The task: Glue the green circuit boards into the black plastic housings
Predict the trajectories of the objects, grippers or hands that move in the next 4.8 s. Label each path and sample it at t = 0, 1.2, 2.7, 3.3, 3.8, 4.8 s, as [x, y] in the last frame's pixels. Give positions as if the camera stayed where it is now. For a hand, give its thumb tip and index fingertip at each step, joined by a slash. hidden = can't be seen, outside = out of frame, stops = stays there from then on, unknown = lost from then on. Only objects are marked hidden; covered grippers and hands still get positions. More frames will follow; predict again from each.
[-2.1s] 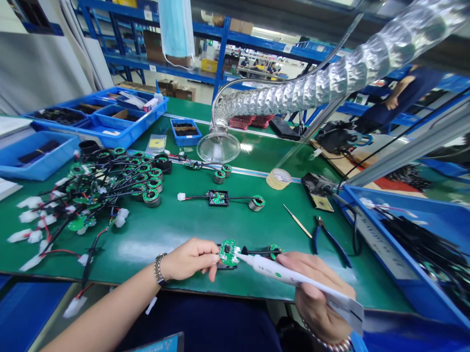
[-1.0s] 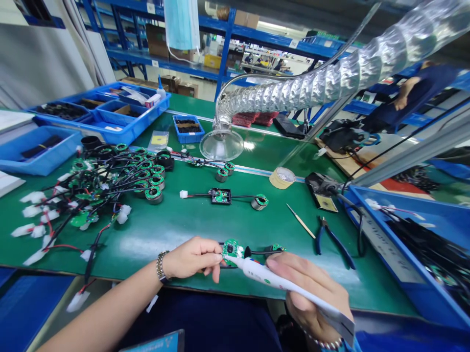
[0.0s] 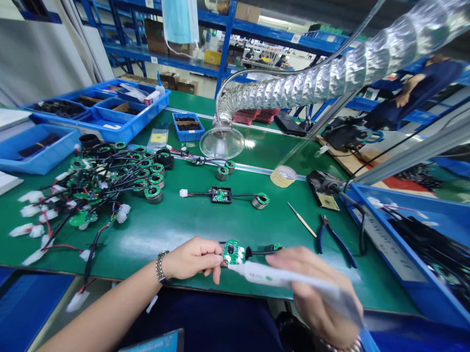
white glue tube: [294, 281] [301, 177] stops
green circuit board with cable and coil: [234, 253] [229, 257] [226, 259] [227, 258] [228, 259] [224, 257]
left hand: [226, 258]/[219, 267] [212, 244]/[225, 256] [221, 274]/[221, 262] [220, 274]/[219, 263] [220, 275]/[221, 263] [202, 244]/[202, 244]
right hand: [302, 262]/[270, 252] [260, 255]/[252, 255] [243, 261]/[245, 267] [248, 255]/[246, 261] [238, 268]/[233, 256] [232, 268]/[224, 265]

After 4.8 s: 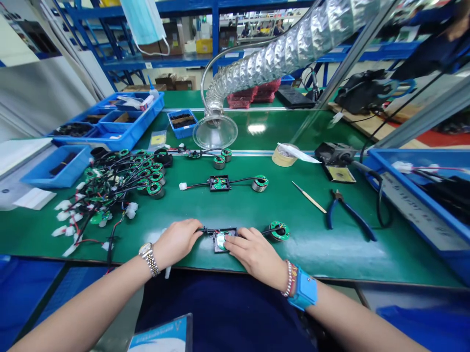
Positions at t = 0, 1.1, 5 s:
left hand: [200, 229]/[202, 230] [207, 241]/[208, 244] unknown
right hand: [230, 249]/[223, 247] [222, 251]/[218, 239] unknown

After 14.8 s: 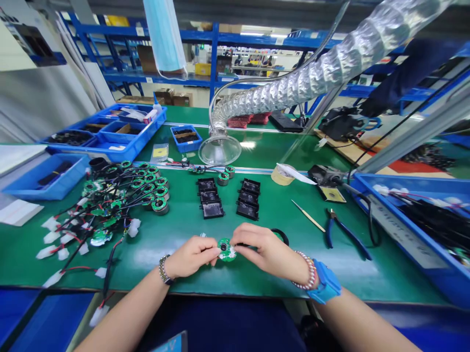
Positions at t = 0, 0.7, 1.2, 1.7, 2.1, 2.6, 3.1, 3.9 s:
white glue tube: [295, 174] [295, 174] [295, 174] [295, 174] [295, 174] [296, 172] [297, 207] [297, 260]
green circuit board wired to black round base: [226, 249] [226, 252] [226, 245] [227, 247] [226, 243] [229, 243] [227, 239] [228, 245]
black plastic housing: [248, 210] [248, 210] [248, 210] [231, 225] [233, 249] stops
left hand: [222, 249]/[213, 265] [223, 252]/[213, 266] [221, 245]/[213, 263] [223, 247]/[215, 264] [222, 243]/[214, 259] [222, 252]/[214, 254] [221, 247]/[214, 250] [221, 251]/[215, 258]
right hand: [234, 246]/[230, 249] [234, 245]/[233, 254] [252, 246]/[245, 246] [241, 230]/[239, 233] [245, 232]/[238, 231] [312, 166]/[303, 166] [322, 194]/[308, 199] [302, 260]/[268, 241]

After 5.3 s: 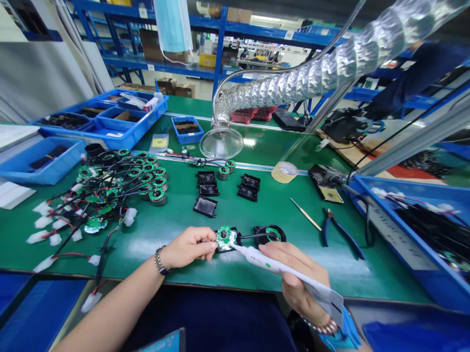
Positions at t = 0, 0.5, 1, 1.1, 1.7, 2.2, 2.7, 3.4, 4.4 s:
white glue tube: [286, 273] [274, 271] [285, 251] [287, 220] [298, 219] [273, 243] [276, 254] [295, 168] [301, 172]
left hand: [219, 243]/[212, 251] [220, 244]/[213, 250] [219, 245]/[213, 251] [219, 245]/[213, 251] [219, 241]/[213, 247] [219, 243]/[214, 249] [219, 244]/[214, 249] [217, 239]/[215, 248] [221, 238]/[225, 240]
right hand: [286, 275]/[256, 249] [271, 280]/[242, 249] [285, 241]/[258, 235] [293, 201]/[276, 208] [301, 206]/[283, 206] [274, 236]/[256, 233] [271, 247]/[254, 242] [304, 163]/[297, 162] [255, 234]/[249, 235]

